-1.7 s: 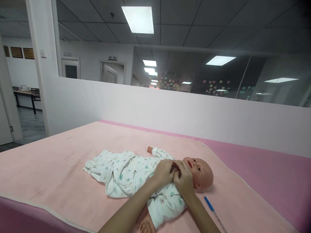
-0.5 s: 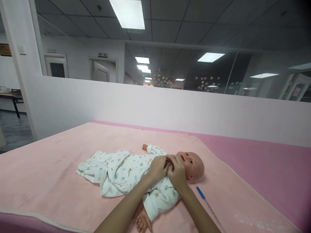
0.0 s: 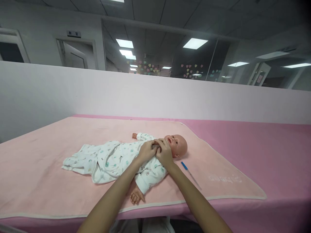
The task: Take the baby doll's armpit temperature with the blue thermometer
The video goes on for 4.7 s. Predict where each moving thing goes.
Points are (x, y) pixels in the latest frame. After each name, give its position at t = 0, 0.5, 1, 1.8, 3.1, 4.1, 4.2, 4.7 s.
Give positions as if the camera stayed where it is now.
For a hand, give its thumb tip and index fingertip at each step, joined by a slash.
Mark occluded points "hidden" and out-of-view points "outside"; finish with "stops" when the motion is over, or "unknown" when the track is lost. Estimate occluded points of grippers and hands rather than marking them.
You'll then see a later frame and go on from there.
left hand: (156, 147)/(160, 145) (156, 147)/(159, 145) (157, 147)/(159, 145) (148, 149)/(149, 148) (145, 149)/(149, 147) (138, 151)/(138, 153) stops
right hand: (161, 149)/(154, 141) (161, 149)/(154, 141) (161, 150)/(154, 142) (153, 148)/(152, 148) (154, 148)/(153, 149) stops

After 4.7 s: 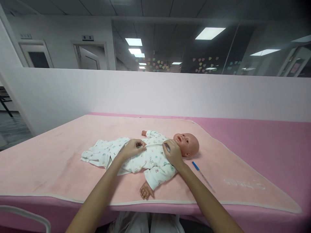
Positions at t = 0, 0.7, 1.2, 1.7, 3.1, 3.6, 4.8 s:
left hand: (146, 148)/(146, 149) (146, 147)/(148, 146) (147, 147)/(150, 147) (147, 148)/(149, 147) (168, 146)/(169, 147) (159, 133)/(160, 136) (156, 131)/(157, 134)
right hand: (165, 144)/(164, 147) (166, 144)/(165, 146) (166, 144)/(165, 146) (166, 144)/(165, 146) (172, 149)/(166, 148) (202, 172)/(201, 170) (162, 137)/(161, 136)

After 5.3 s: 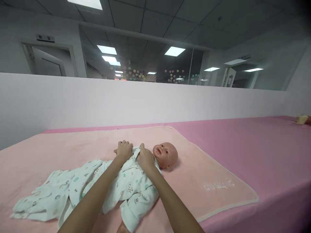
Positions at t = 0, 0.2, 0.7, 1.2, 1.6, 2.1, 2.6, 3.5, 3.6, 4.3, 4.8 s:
right hand: (143, 154)/(141, 150) (142, 157)/(140, 153) (155, 158)/(155, 160) (170, 143)/(166, 144) (171, 143)/(167, 141) (170, 143)/(166, 142) (174, 141)/(169, 140) (171, 142)/(167, 141) (171, 143)/(166, 143) stops

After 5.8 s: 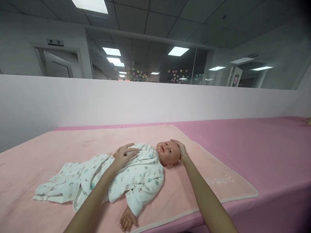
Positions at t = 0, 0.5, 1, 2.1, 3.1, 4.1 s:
left hand: (136, 153)/(138, 151) (136, 150)/(138, 152) (138, 153)/(139, 153) (138, 152)/(139, 151) (131, 145)/(131, 143) (129, 146)/(131, 146)
right hand: (173, 141)/(172, 141) (176, 139)/(174, 137) (145, 154)/(143, 154) (150, 149)/(145, 147) (152, 148)/(150, 145) (152, 150)/(150, 148)

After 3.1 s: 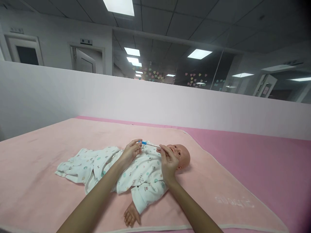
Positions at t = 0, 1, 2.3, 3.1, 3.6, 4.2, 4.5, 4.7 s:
blue-capped thermometer: (151, 145) (150, 148) (201, 193) (197, 195) stops
left hand: (142, 143)/(142, 141) (140, 143)/(141, 144) (156, 162)/(156, 158) (159, 158)/(160, 160) (157, 158)/(160, 159) (159, 154)/(161, 152) stops
right hand: (162, 150)/(161, 147) (162, 152)/(160, 149) (211, 208)/(213, 202) (168, 159)/(164, 158) (161, 156)/(156, 151) stops

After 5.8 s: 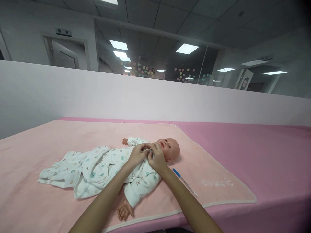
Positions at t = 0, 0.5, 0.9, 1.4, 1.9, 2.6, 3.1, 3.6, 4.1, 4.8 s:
left hand: (148, 151)/(152, 148) (146, 151)/(151, 147) (146, 150)/(152, 143) (147, 150)/(149, 141) (146, 146)/(148, 143) (142, 144)/(146, 150) (140, 157)/(145, 150) (136, 156)/(142, 152) (138, 156)/(143, 150) (138, 156)/(143, 150)
right hand: (153, 155)/(145, 144) (153, 155)/(145, 144) (154, 154)/(145, 146) (154, 154)/(144, 147) (153, 151)/(147, 148) (152, 152)/(147, 147) (151, 153)/(148, 141) (145, 152)/(143, 152) stops

